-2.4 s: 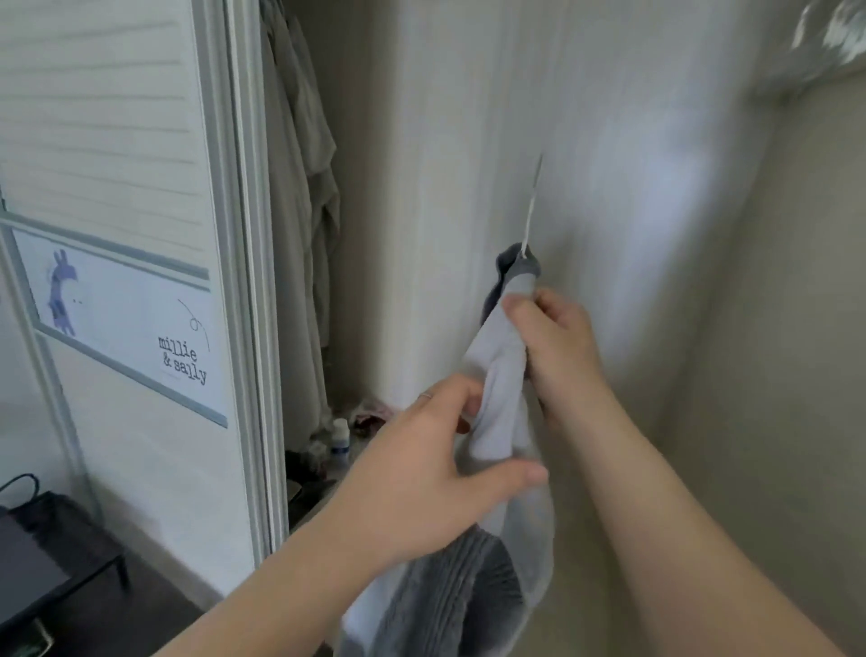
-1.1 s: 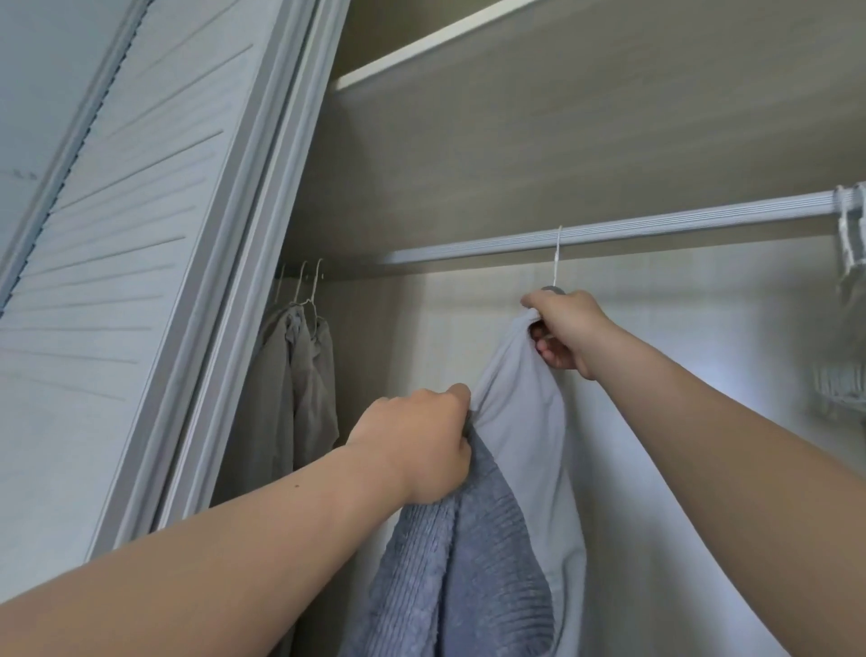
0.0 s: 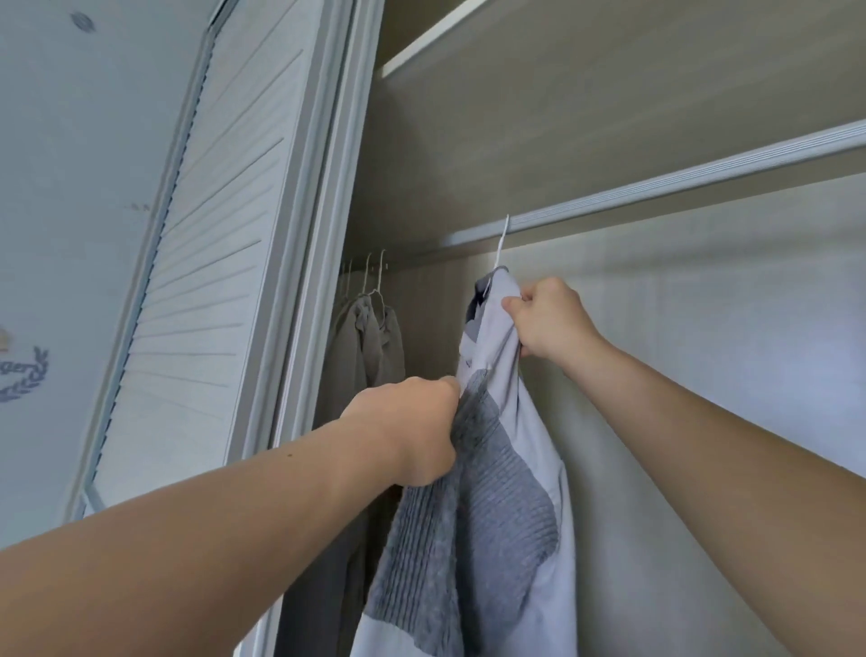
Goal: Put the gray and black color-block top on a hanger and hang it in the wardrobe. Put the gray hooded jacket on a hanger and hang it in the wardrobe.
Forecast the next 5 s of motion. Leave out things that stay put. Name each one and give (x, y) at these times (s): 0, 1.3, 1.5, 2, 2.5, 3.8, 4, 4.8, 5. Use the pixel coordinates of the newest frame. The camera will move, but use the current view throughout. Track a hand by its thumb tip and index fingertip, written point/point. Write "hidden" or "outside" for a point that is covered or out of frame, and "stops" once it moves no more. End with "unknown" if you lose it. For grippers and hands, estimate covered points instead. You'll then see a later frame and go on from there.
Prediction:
gray and black color-block top: (487, 494) (388, 472) (383, 494) (383, 494) hidden hidden hidden hidden hidden
white wire hanger: (497, 264) (394, 288) (394, 288) (394, 288) hidden hidden hidden hidden hidden
left hand: (439, 433)/(442, 415) (374, 417)/(377, 391) (370, 463)/(363, 404) unknown
right hand: (508, 296)/(520, 321) (402, 346)/(411, 316) (397, 379)/(401, 332) outside unknown

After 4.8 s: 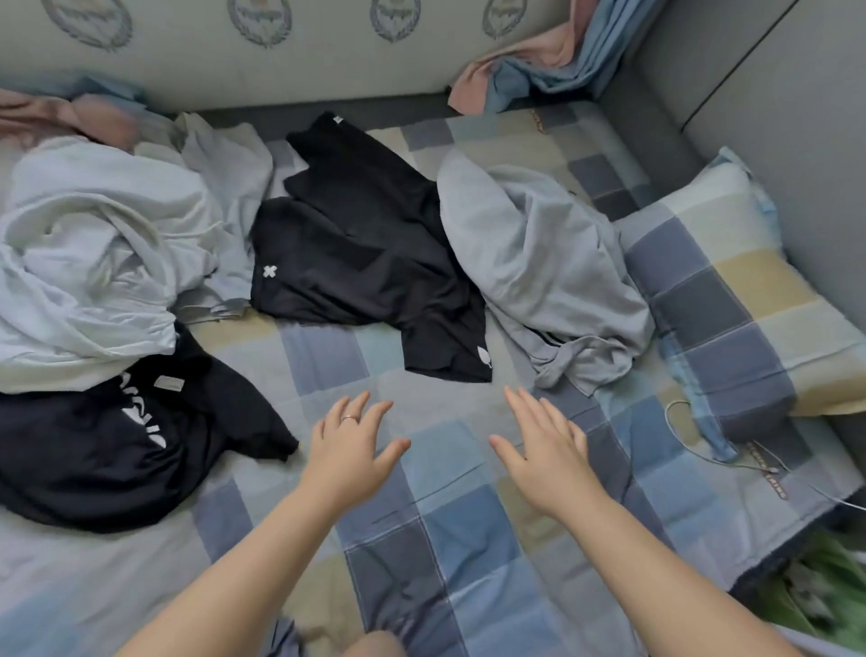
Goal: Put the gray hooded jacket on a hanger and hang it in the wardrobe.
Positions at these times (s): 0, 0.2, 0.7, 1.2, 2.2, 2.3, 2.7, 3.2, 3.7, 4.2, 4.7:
gray zip-up hooded jacket: (544, 268) (544, 268) (544, 268) (555, 287) (554, 384) (547, 415) (535, 489) (544, 482) (534, 432) (526, 422) (530, 496)
left hand: (405, 433)/(388, 395) (447, 409)/(434, 376) (544, 399)/(537, 365) (569, 352)/(557, 347) (538, 501)/(524, 494) (530, 551)/(513, 543) outside (546, 444)/(543, 425) (531, 368)/(507, 332) (519, 342)/(498, 336) (514, 429)/(507, 434)
right hand: (495, 431)/(508, 385) (526, 407)/(538, 369) (575, 385)/(591, 354) (596, 348)/(605, 334) (576, 510)/(579, 506) (570, 560)/(573, 557) outside (587, 464)/(592, 438) (551, 365)/(564, 341) (548, 359)/(560, 359) (556, 490)/(563, 479)

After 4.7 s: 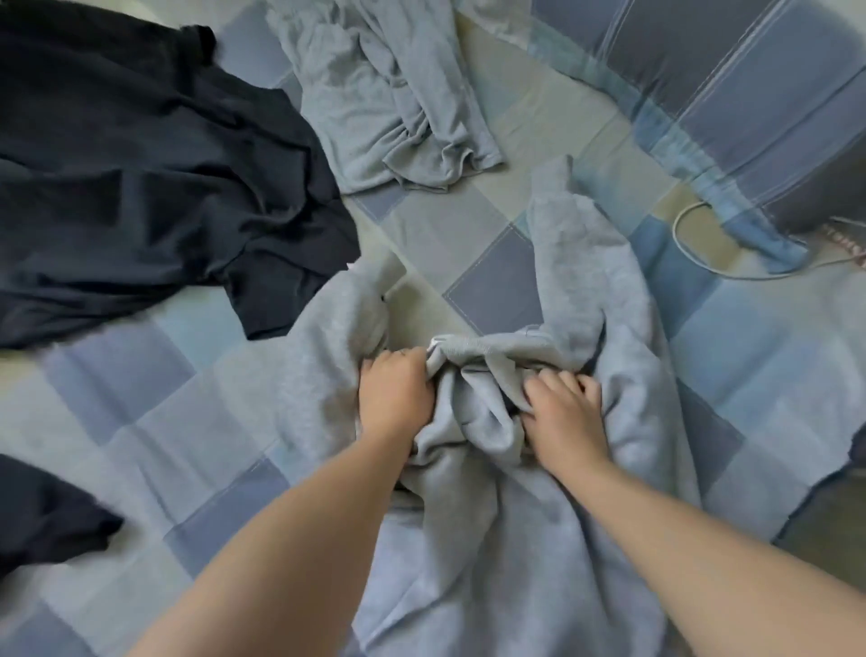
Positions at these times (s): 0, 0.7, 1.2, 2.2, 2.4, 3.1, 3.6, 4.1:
gray zip-up hooded jacket: (487, 454) outside hidden hidden hidden hidden hidden hidden
left hand: (431, 364)/(423, 376) outside unknown

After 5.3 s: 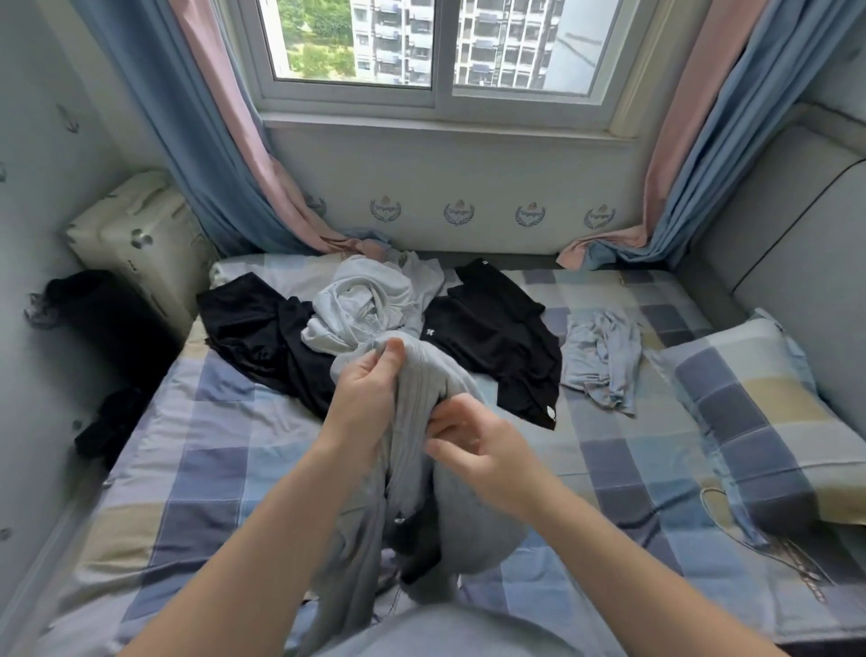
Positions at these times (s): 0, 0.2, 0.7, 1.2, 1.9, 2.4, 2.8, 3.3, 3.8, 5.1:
gray zip-up hooded jacket: (419, 481) (423, 478) (448, 481) (477, 504) (464, 474) (410, 519) (423, 507) (492, 466) (491, 502) (451, 480)
left hand: (395, 335)/(421, 362) (410, 336)/(439, 356) (413, 370)/(437, 378) (489, 461)/(479, 451) (428, 401)/(424, 429) (400, 391)/(413, 407) (377, 406)/(387, 405) (470, 444)/(415, 365) (438, 415)/(440, 433) (386, 412)/(403, 416)
right hand: (425, 446)/(431, 428) (411, 444)/(422, 416) (485, 469)/(494, 468) (496, 399)/(495, 408) (525, 361)/(534, 353) (418, 493)/(416, 460) (455, 472)/(447, 465) (507, 393)/(486, 384) (504, 416)/(501, 412) (533, 430)/(524, 432)

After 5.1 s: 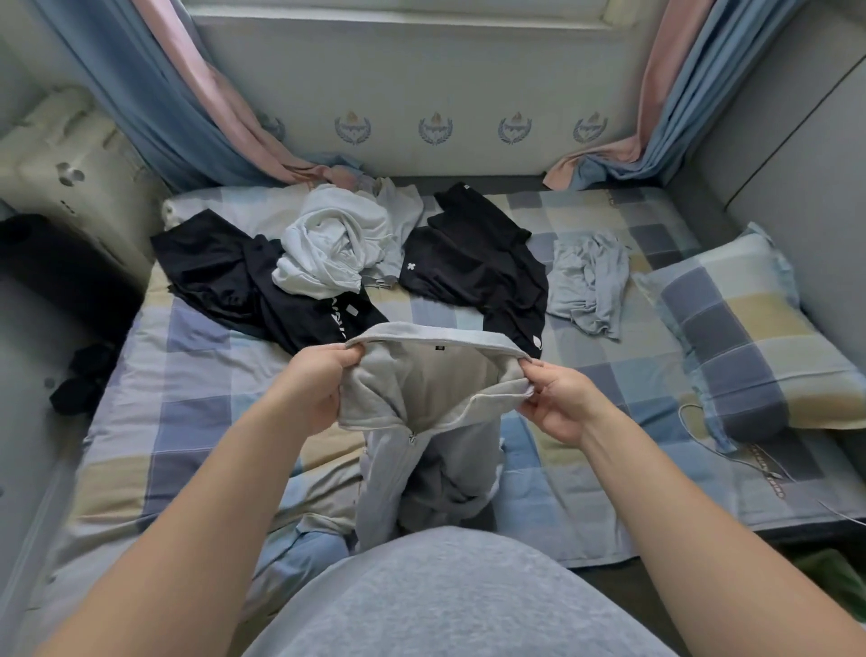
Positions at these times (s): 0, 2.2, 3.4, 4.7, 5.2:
gray zip-up hooded jacket: (433, 420) outside hidden hidden hidden
left hand: (360, 354)/(378, 358) outside unknown
right hand: (517, 364)/(508, 367) outside unknown

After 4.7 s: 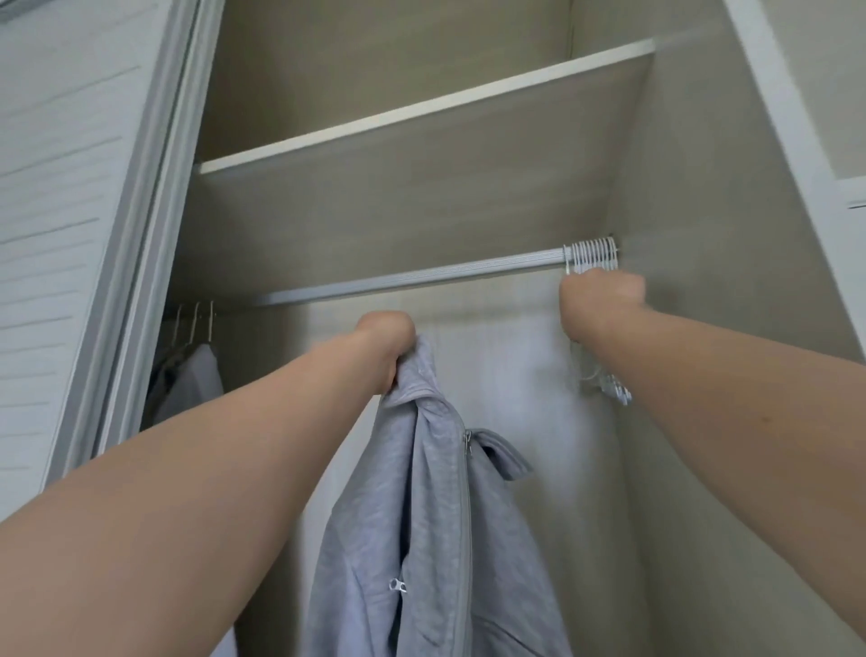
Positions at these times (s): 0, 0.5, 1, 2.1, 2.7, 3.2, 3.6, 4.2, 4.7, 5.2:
gray zip-up hooded jacket: (426, 522) (330, 529) (202, 540) hidden hidden hidden hidden hidden hidden hidden
white wire hanger: (574, 318) (556, 303) (424, 252) hidden hidden hidden hidden hidden hidden hidden
right hand: (589, 310)/(581, 294) (583, 265)/(580, 254) (480, 256)/(468, 269) unknown

